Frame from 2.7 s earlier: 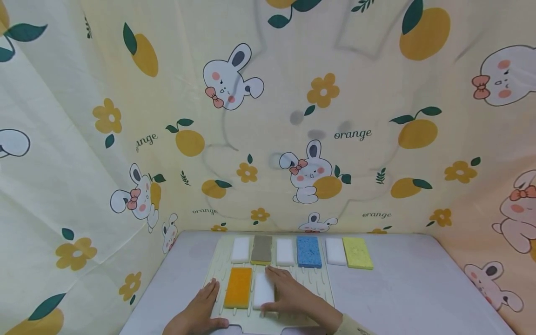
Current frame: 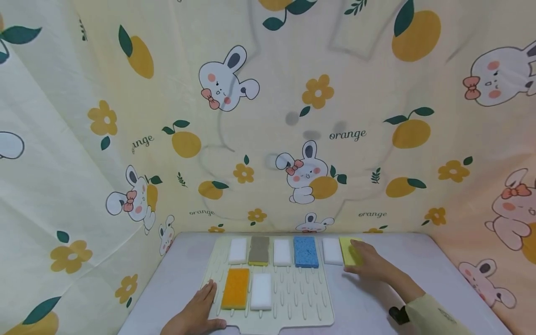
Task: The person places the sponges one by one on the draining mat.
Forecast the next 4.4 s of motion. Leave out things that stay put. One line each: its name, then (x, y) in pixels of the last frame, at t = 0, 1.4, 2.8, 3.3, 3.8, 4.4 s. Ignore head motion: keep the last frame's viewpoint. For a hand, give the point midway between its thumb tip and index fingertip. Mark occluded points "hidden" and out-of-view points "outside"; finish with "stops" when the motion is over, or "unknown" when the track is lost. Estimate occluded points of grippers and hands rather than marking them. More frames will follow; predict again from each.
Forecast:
yellow sponge: (353, 252) (354, 252) (357, 256) (357, 258) (345, 261) (328, 271)
right hand: (352, 255) (360, 250) (363, 258) (362, 258) (349, 263) (332, 271)

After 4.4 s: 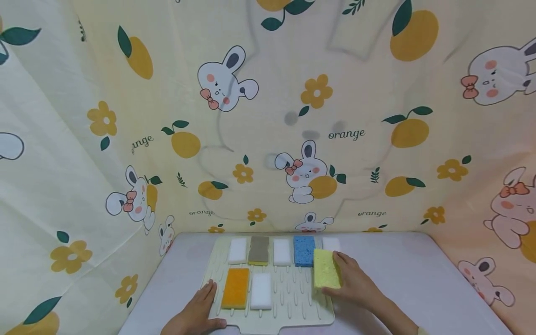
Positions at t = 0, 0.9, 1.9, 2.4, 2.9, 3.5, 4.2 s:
yellow sponge: (327, 270) (299, 286) (288, 288) stops
right hand: (332, 271) (303, 286) (291, 289) (291, 290) (296, 279) (318, 261) (330, 251)

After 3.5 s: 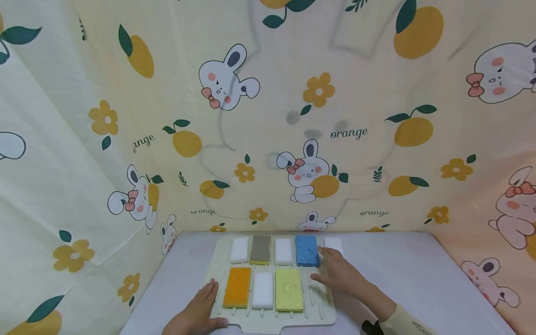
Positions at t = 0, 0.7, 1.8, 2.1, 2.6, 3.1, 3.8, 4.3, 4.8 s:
white sponge: (333, 245) (333, 245) (334, 250) (334, 250) (334, 250) (335, 256) (330, 271) (322, 284) (317, 291)
right hand: (320, 261) (332, 251) (337, 250) (334, 249) (337, 251) (341, 257) (334, 271) (325, 283) (320, 290)

